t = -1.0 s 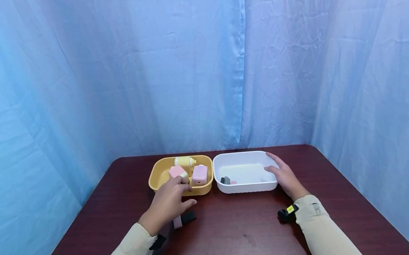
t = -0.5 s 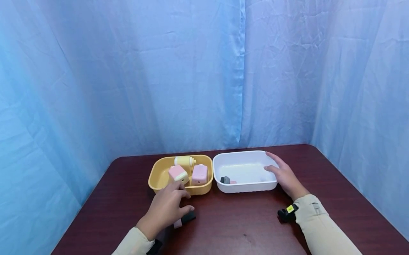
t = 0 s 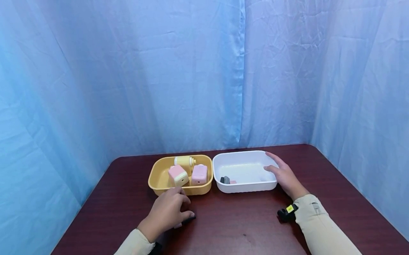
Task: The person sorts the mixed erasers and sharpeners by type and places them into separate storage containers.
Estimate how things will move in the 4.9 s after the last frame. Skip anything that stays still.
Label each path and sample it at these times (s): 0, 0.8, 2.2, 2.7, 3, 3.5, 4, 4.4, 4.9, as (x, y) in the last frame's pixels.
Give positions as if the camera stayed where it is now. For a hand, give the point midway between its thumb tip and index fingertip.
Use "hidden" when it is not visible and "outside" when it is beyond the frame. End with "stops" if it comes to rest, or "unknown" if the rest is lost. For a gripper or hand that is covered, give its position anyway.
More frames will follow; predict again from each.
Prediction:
black rectangular eraser: (189, 220) (191, 214) (189, 215) (190, 214) (191, 213) (193, 210) (197, 207) (199, 205) (202, 201)
left hand: (195, 208) (196, 213) (194, 216) (195, 216) (196, 215) (198, 212) (202, 209) (204, 206) (207, 202)

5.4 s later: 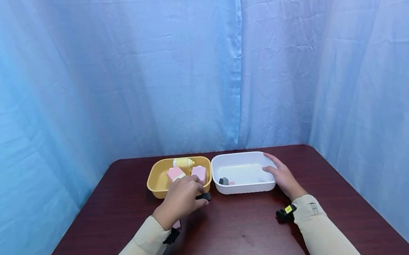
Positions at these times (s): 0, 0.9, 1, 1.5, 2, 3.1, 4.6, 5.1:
black rectangular eraser: (204, 197) (209, 190) (209, 189) (210, 185) (213, 181) (218, 175) (226, 173) (229, 173)
left hand: (210, 198) (214, 191) (214, 191) (216, 186) (218, 182) (223, 176) (231, 174) (233, 174)

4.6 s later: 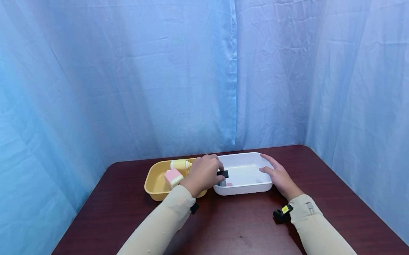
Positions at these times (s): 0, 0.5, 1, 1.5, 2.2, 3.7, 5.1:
black rectangular eraser: (223, 174) (225, 174) (227, 174) (228, 174) (228, 175) (229, 181) (237, 179)

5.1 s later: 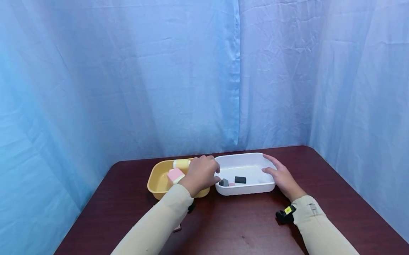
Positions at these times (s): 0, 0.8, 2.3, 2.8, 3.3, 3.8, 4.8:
pink rectangular eraser: (178, 228) (178, 228) (178, 228) (178, 228) (175, 220) (175, 221) (183, 211)
left hand: (222, 175) (203, 186) (182, 210) (179, 215) (181, 219) (180, 220) (188, 209)

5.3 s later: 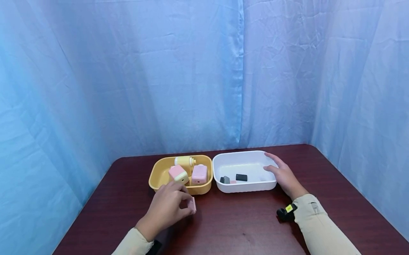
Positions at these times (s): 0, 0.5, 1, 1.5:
pink rectangular eraser: (192, 205) (199, 198) (204, 189) hidden
left hand: (196, 204) (203, 197) (207, 187) unknown

